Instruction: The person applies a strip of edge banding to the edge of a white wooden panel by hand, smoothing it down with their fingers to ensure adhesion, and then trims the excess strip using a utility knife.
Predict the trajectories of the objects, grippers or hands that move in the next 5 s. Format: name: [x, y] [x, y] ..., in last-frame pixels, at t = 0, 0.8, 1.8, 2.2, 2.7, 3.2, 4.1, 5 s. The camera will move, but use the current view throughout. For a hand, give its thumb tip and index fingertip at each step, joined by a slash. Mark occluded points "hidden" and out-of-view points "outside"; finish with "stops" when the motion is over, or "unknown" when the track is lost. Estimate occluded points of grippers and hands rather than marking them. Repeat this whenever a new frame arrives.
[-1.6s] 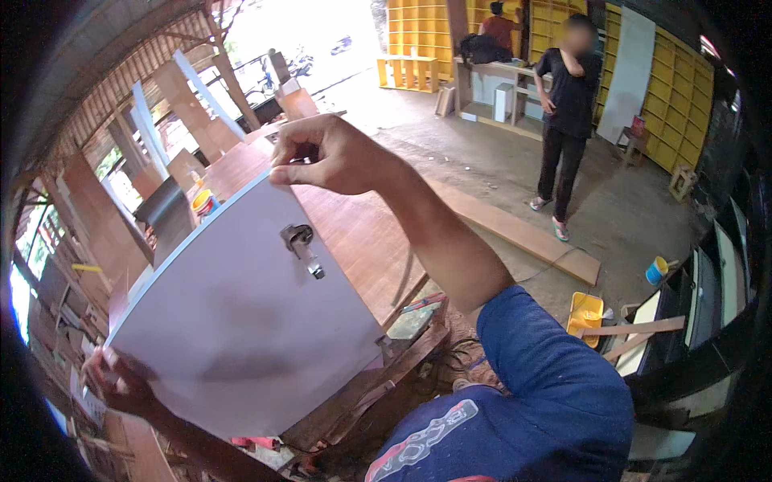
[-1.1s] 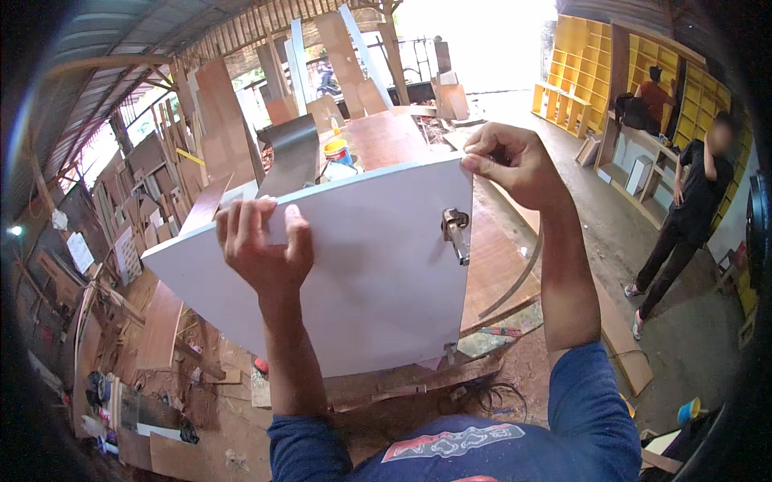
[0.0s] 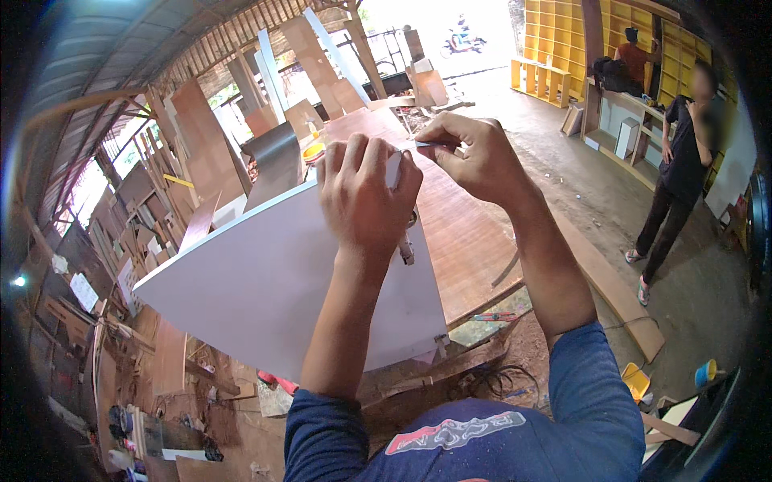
white wooden panel with hinges: [296, 275] [311, 268] [285, 270] [284, 277] [282, 273] [279, 278] [261, 299] [299, 276]
edge banding strip: [508, 268] [532, 179] [519, 202] [525, 216] [503, 220] [508, 225] [483, 258] [494, 292]
left hand: [401, 156]/[388, 158] [396, 157]/[386, 161] [382, 166]/[384, 150] [386, 173]/[387, 147] [390, 164]/[388, 144] [390, 166]/[388, 146] [369, 193]/[347, 166] [219, 251]/[203, 230]
right hand: [428, 148]/[425, 139] [425, 146]/[426, 137] [402, 154]/[404, 153] [408, 151]/[412, 153] [420, 149]/[419, 139] [409, 159]/[408, 150] [412, 147]/[417, 145] [414, 151]/[423, 149]

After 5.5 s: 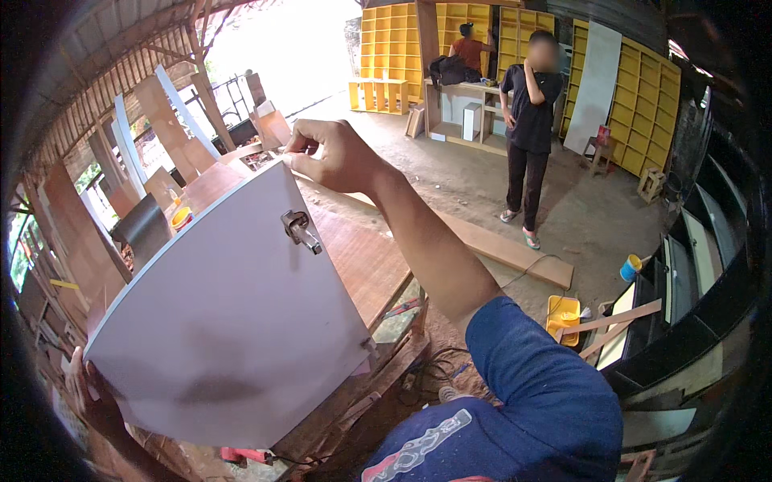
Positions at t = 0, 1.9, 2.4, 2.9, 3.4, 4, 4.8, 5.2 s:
white wooden panel with hinges: [229, 313] [216, 315] [211, 325] [206, 351] [220, 364] [214, 289] [195, 313] [199, 354]
edge banding strip: [407, 283] [371, 172] [372, 188] [371, 201] [387, 190] [384, 208] [355, 208] [353, 210]
right hand: [286, 158]/[295, 156] [245, 196]/[242, 185] [188, 251]/[183, 242] [142, 294]/[147, 290] [122, 326]/[121, 321] [99, 363]/[97, 355] [92, 368]/[90, 359] [131, 314]/[131, 303]

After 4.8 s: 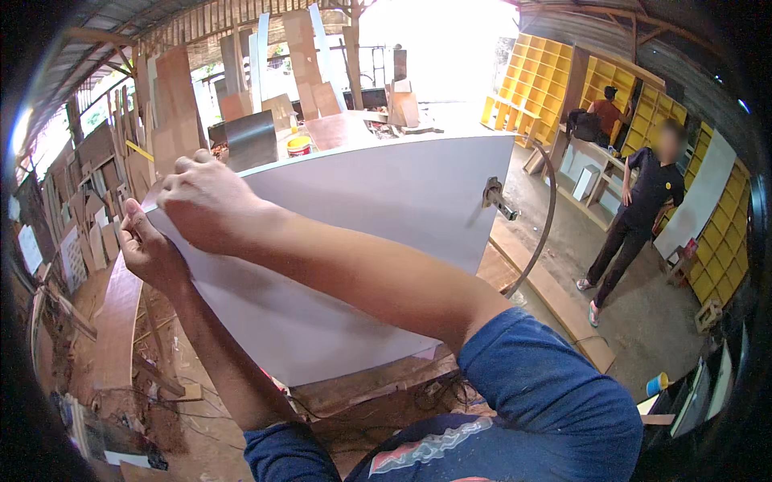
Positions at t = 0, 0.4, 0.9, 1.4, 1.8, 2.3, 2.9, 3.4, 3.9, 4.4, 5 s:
white wooden panel with hinges: [344, 223] [337, 263] [355, 252] [343, 264] [315, 272] [290, 283] [303, 288] [338, 256] [328, 245] [325, 236] [395, 289]
edge banding strip: [552, 205] [558, 204] [565, 187] [543, 252] [551, 186] [523, 186] [533, 199] [555, 192] [535, 210] [512, 213] [522, 173]
left hand: [131, 205]/[144, 207] [127, 212]/[142, 218] [124, 212]/[141, 222] [129, 210]/[138, 218] [126, 225]/[136, 208] [140, 223]/[139, 202] [137, 222]/[136, 203] [132, 225]/[134, 213] [132, 252]/[143, 246] [216, 326]/[223, 318] [232, 292]/[236, 289]
right hand: [178, 217]/[180, 208] [302, 183]/[305, 173] [442, 159]/[446, 141] [474, 155]/[481, 134] [315, 180]/[311, 152] [190, 204]/[186, 189] [155, 223]/[154, 209] [423, 152]/[414, 138] [502, 274]/[502, 274] [443, 281]/[431, 283] [484, 228]/[476, 242]

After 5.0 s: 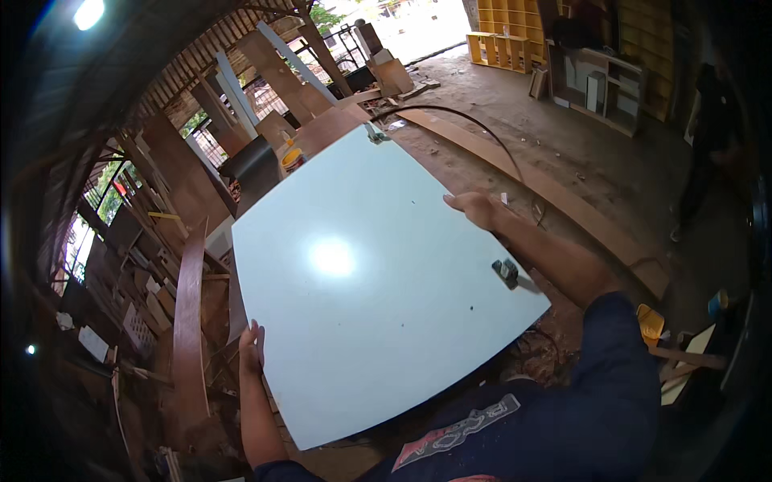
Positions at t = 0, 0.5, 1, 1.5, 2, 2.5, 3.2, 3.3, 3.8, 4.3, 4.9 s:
white wooden panel with hinges: [374, 283] [382, 291] [282, 217] [307, 281] [308, 280] [317, 275] [375, 238] [373, 245] [366, 275] [427, 233] [431, 238]
edge banding strip: [473, 120] [520, 133] [564, 189] [532, 246] [512, 237] [513, 238] [542, 200] [542, 202] [544, 206] [546, 206] [551, 211]
red utility knife: [491, 280] [491, 280] [491, 280] [491, 280] [491, 280] [491, 280] [491, 280] [491, 280] [496, 265] [483, 297] [472, 315]
left hand: [248, 322]/[254, 316] [196, 324]/[226, 298] [133, 347]/[146, 315] [177, 378]/[189, 359] [191, 363]/[208, 341] [190, 352]/[195, 346] [299, 167]/[287, 186] [294, 180]/[273, 197] [275, 206]/[240, 222] [379, 131]/[352, 119] [397, 183]/[370, 124]
right hand: [444, 197]/[445, 212] [495, 125]/[439, 137] [461, 74]/[394, 91] [422, 174]/[402, 182] [435, 192]/[430, 185] [441, 191]/[428, 196] [494, 261]/[496, 261] [499, 276]/[500, 274] [500, 270]/[496, 270] [478, 309]/[482, 306] [468, 323]/[471, 328]

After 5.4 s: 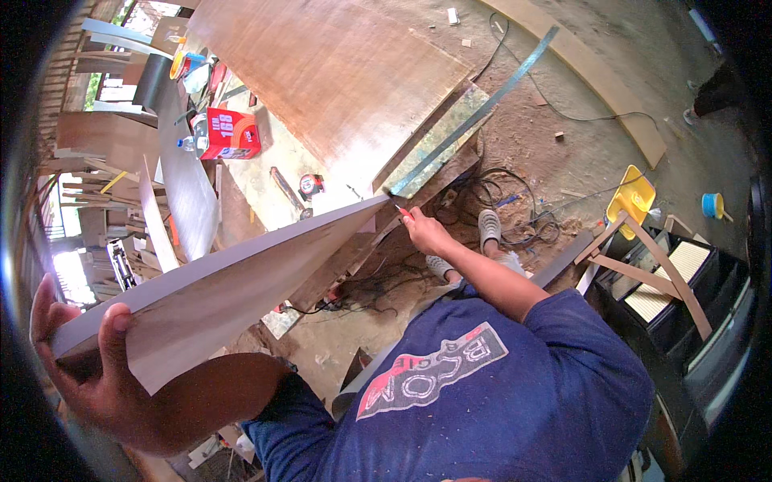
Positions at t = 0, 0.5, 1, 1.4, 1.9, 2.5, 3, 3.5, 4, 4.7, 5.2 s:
white wooden panel with hinges: [217, 292] [215, 297] [209, 292] [205, 309] [172, 368] [176, 367] [175, 353] [149, 372] [136, 406] [166, 357] [166, 330]
edge banding strip: [482, 111] [498, 121] [480, 112] [455, 91] [436, 47] [418, 123] [393, 138] [408, 125] stops
red utility knife: [403, 212] [408, 214] [515, 92] [483, 71] [489, 8] [451, 111] [424, 109] [406, 152] [417, 167] stops
left hand: [113, 305]/[48, 280] [113, 299]/[48, 278] [121, 295]/[47, 277] [130, 293]/[52, 266] [136, 301]/[55, 281] [132, 323]/[48, 279] [122, 313]/[51, 283] [98, 273]/[45, 267] [54, 270]/[51, 293] [51, 256]/[50, 254] [136, 389]/[142, 389]
right hand: [405, 217]/[413, 216] [407, 217]/[418, 219] [497, 90]/[504, 97] [461, 73]/[473, 78] [455, 10]/[458, 21] [429, 111]/[428, 120] [405, 112]/[410, 121] [411, 163]/[419, 151] [430, 169]/[423, 158] [292, 159]/[282, 116] [207, 104]/[243, 73]

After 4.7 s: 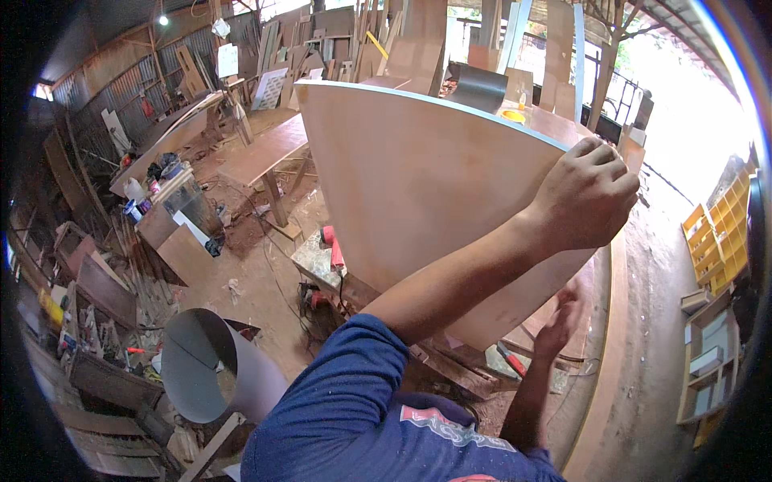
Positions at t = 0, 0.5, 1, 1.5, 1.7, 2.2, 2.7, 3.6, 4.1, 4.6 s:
white wooden panel with hinges: [434, 199] [424, 186] [427, 171] [429, 175] [441, 183] [439, 193] [450, 196] [456, 200] [445, 200] [463, 202]
left hand: [628, 197]/[623, 187] [295, 92]/[282, 98] [322, 84]/[319, 79] [326, 119]/[323, 106] [330, 157]/[327, 144] [307, 117]/[309, 106] [333, 205]/[328, 188] [355, 257]/[351, 242] [337, 226]/[338, 220] [337, 208]/[348, 213]
right hand: [572, 306]/[573, 283] [618, 273]/[603, 262] [632, 265]/[623, 245] [635, 272]/[623, 247] [636, 281]/[630, 258] [625, 272]/[618, 255] [599, 291]/[620, 278] [641, 291]/[636, 265] [627, 285]/[626, 272] [567, 306]/[562, 290]

